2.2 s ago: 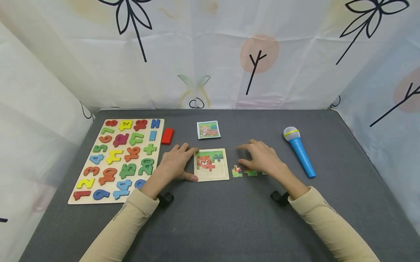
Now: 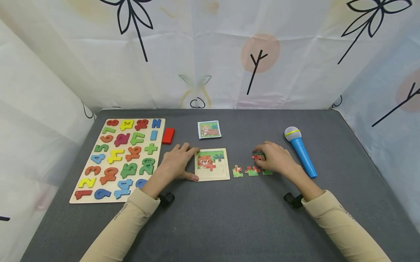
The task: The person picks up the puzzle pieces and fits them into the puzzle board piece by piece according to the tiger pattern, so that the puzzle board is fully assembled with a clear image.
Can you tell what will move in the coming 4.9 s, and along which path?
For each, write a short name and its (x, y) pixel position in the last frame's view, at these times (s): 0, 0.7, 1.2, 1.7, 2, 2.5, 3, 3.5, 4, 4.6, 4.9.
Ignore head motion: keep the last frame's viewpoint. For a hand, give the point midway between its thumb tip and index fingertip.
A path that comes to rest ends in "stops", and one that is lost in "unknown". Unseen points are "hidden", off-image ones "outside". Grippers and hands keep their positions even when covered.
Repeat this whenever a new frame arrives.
puzzle piece with orange tiger back: (259, 157) (247, 157) (236, 159) (222, 161) (220, 163) stops
right hand: (254, 158) (243, 159) (231, 160) (217, 163) (214, 165) (215, 165) (215, 164) (215, 165) (224, 162) (235, 168) (234, 172)

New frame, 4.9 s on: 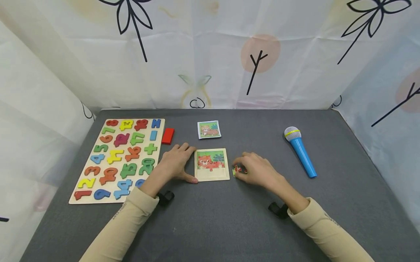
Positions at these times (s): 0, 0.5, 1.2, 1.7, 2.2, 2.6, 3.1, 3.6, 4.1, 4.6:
green corner puzzle piece with tiger paw: (237, 171) (237, 171) (237, 171) (235, 169) (219, 169) (208, 172) (202, 173) stops
right hand: (234, 172) (233, 174) (233, 173) (229, 170) (216, 171) (205, 174) (197, 175) (202, 174) stops

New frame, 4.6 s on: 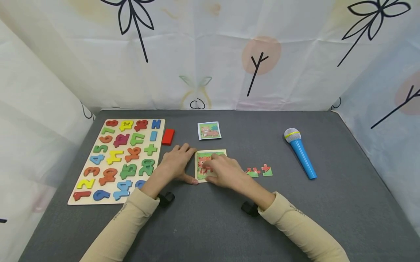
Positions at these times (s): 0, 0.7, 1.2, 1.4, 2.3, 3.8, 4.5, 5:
green edge puzzle piece with tiger legs: (252, 172) (252, 172) (252, 172) (252, 173) (252, 172) (212, 172) stops
right hand: (204, 175) (231, 171) (243, 173) (245, 175) (247, 175) (206, 177) stops

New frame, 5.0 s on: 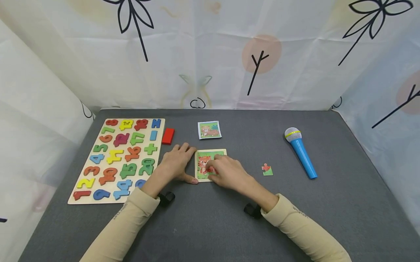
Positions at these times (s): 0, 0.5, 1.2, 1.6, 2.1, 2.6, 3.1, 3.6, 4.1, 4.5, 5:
green corner puzzle piece with orange tab: (267, 170) (267, 170) (267, 170) (267, 170) (267, 170) (267, 169) (267, 169) (264, 169) (252, 167) (241, 167) (229, 169)
right hand: (206, 175) (207, 176) (215, 174) (235, 172) (256, 172) (260, 173) (261, 174) (257, 173) (247, 170) (235, 170) (223, 173)

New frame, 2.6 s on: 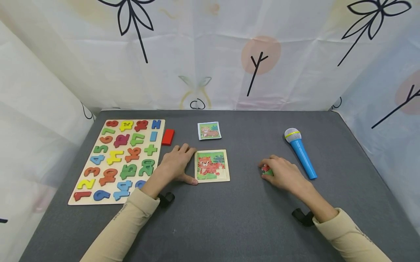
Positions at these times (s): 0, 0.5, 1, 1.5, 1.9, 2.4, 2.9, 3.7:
green corner puzzle piece with orange tab: (266, 170) (267, 170) (264, 170) (252, 168) (240, 167) (229, 170) (221, 172) (221, 173)
right hand: (260, 174) (261, 174) (256, 173) (247, 171) (234, 171) (222, 174) (215, 175) (217, 176)

